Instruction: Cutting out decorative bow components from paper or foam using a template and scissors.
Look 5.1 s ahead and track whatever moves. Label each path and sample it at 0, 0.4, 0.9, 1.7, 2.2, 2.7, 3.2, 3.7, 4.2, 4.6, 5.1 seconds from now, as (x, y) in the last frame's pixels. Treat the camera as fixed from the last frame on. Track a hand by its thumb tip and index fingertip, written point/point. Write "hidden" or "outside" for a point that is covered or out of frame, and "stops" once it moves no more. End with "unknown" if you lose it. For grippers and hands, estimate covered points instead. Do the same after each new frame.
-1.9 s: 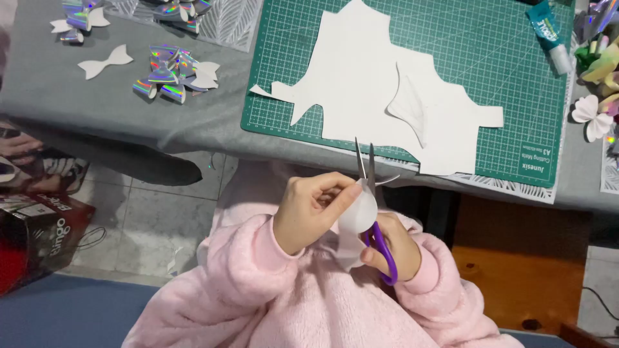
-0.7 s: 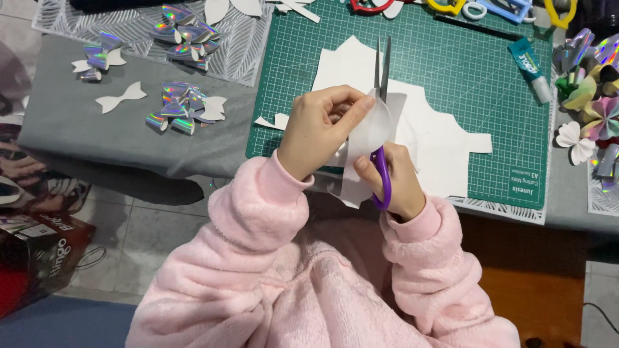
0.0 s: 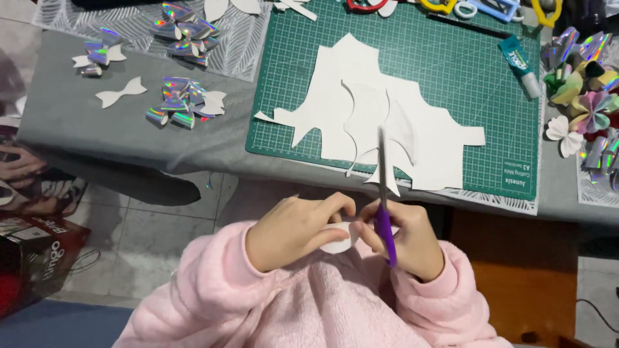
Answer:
purple-handled scissors: (384, 206) (377, 210) (379, 200) (375, 210) (350, 245) (350, 243) (352, 245) (353, 246) (354, 244) stops
white two-lobed bow cutout with holographic back: (338, 240) (290, 183) (328, 169) (321, 172) (324, 173) (326, 176) (326, 176) (325, 178) (321, 181) (305, 190) (305, 191)
left hand: (347, 235)/(346, 212) (346, 222)/(355, 209) (335, 217)/(329, 213) (330, 213)/(334, 206) (333, 213)/(335, 210) (334, 214)/(334, 213) (334, 216)/(333, 215) (334, 216)/(335, 211) (334, 212)/(324, 188) (336, 217)/(324, 178) (336, 218)/(325, 179)
right hand: (357, 228)/(362, 219) (349, 231)/(353, 227) (347, 217)/(350, 220) (349, 230)/(354, 235) (339, 282)/(349, 265) (340, 281)/(349, 265) (338, 282)/(354, 268) (339, 283)/(354, 271) (340, 280)/(352, 270) (342, 279)/(345, 267) (345, 277)/(347, 268)

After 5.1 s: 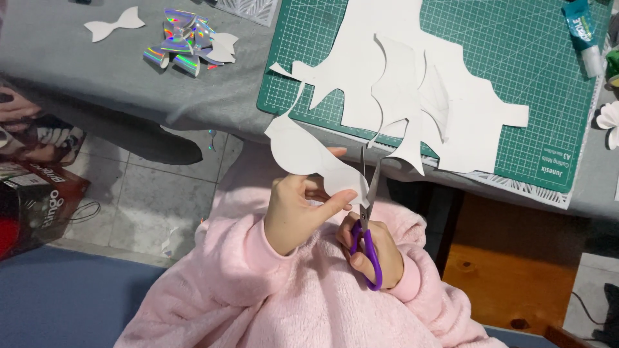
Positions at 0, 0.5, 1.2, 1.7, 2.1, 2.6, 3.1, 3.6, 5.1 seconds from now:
white two-lobed bow cutout with holographic back: (318, 162) (318, 161) (324, 162) (328, 160) (330, 159) (333, 160) (336, 163) (337, 164) (341, 175)
left hand: (350, 196)/(341, 151) (347, 195)/(338, 148) (347, 200)/(338, 147) (348, 196)/(334, 139) (347, 200)/(335, 145) (347, 195)/(331, 144) (346, 201)/(331, 142) (344, 200)/(329, 141) (343, 198)/(336, 153)
right hand: (355, 260)/(354, 249) (353, 261)/(357, 252) (356, 264)/(360, 255) (360, 260)/(359, 249) (357, 264)/(363, 254) stops

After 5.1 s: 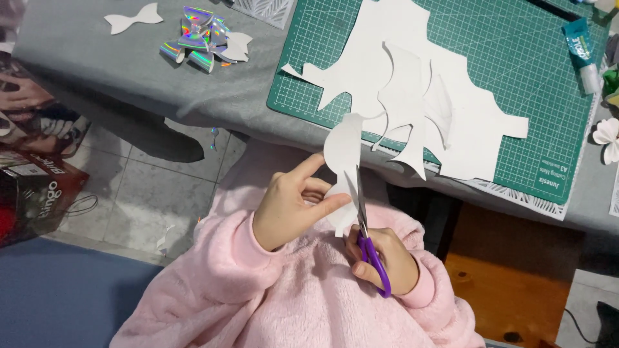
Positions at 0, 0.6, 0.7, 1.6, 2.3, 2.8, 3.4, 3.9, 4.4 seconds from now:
white two-lobed bow cutout with holographic back: (345, 178) (348, 184) (348, 184) (351, 195) (354, 202) (352, 204) (354, 200) stops
left hand: (346, 200)/(341, 156) (348, 205)/(342, 152) (347, 205)/(341, 153) (345, 207)/(344, 154) (349, 216)/(354, 159) (348, 219)/(355, 163) (346, 203)/(347, 198) (352, 207)/(354, 202) (352, 207)/(352, 202)
right hand: (354, 271)/(363, 260) (358, 271)/(369, 261) (360, 273)/(370, 262) (364, 275)/(376, 262) (371, 278)/(383, 263) (370, 280)/(387, 264) (350, 259)/(356, 254) (343, 259)/(333, 237) (341, 255)/(334, 241)

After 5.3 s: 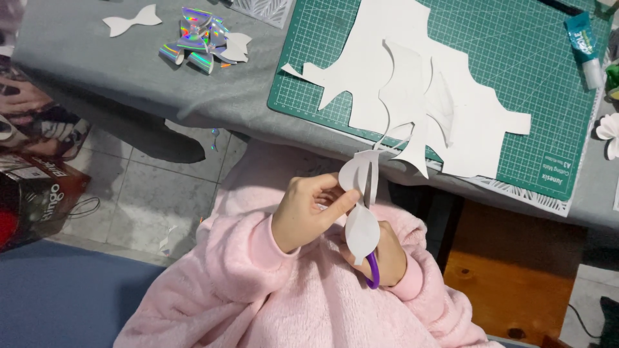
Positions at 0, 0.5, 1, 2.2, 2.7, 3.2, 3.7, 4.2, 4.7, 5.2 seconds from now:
white two-lobed bow cutout with holographic back: (361, 204) (360, 202) (367, 200) (365, 203) (364, 206) (362, 204) (360, 208) (356, 213) stops
left hand: (355, 197)/(355, 192) (355, 188)/(358, 182) (359, 193)/(360, 193) (358, 194)/(359, 198) (358, 200)/(355, 207) (360, 204)/(353, 214) (358, 205)/(351, 215) (354, 211)/(344, 219) (355, 190)/(347, 202) (354, 193)/(347, 204)
right hand: (342, 248)/(345, 242) (340, 250)/(349, 243) (343, 252)/(345, 237) (350, 249)/(352, 243) (352, 249)/(360, 250) (356, 250)/(362, 249) (353, 250)/(358, 241) (358, 255)/(373, 252) (353, 252)/(366, 251) (355, 254)/(361, 247)

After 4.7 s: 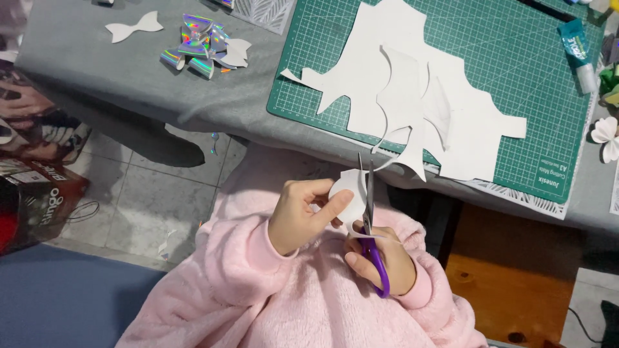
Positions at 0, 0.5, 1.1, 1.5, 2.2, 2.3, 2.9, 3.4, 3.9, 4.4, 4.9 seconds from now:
white two-lobed bow cutout with holographic back: (351, 218) (350, 223) (349, 228) (347, 229) (343, 232) (343, 234) (340, 239) stops
left hand: (350, 197)/(342, 209) (349, 200)/(342, 210) (350, 202)/(341, 213) (349, 205)/(340, 218) (347, 200)/(347, 202) (348, 202)/(347, 203) (347, 208)/(345, 209) (347, 216)/(346, 216) (348, 217)/(348, 219) (351, 220)/(349, 223) (353, 212)/(351, 212)
right hand: (349, 258)/(362, 257) (351, 260)/(358, 253) (354, 264)/(354, 255) (357, 262)/(354, 252) (351, 266)/(352, 258) (350, 266)/(351, 257) (356, 269)/(356, 266) (358, 272)/(357, 261) (358, 274)/(352, 262) (358, 274)/(348, 257) (357, 269)/(352, 256)

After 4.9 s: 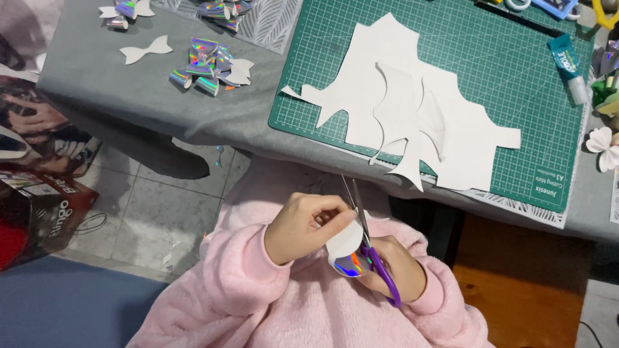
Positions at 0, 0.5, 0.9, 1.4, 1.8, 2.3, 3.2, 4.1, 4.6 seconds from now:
purple-handled scissors: (367, 243) (364, 236) (367, 235) (365, 235) (366, 232) (376, 231) (415, 258) (471, 234) (437, 213)
white two-lobed bow cutout with holographic back: (345, 246) (349, 243) (354, 243) (354, 240) (350, 235) (293, 11) outside stops
white offcut with curved edges and flared tail: (398, 113) (398, 113) (398, 113) (398, 113) (398, 113) (398, 113) (398, 113) (389, 206) (352, 209)
left hand: (353, 218)/(351, 218) (354, 212)/(354, 215) (356, 213)/(354, 217) (355, 211)/(355, 214) (346, 213)/(344, 214) outside (390, 98)/(397, 44) (377, 201)/(366, 183) (344, 212)/(345, 187)
right hand: (358, 275)/(353, 263) (340, 264)/(337, 248) (343, 267)/(339, 255) (342, 260)/(342, 255) (336, 264)/(340, 243) (349, 259)/(365, 250) (419, 261)/(398, 286) (418, 231)/(439, 231) (388, 224)/(404, 225)

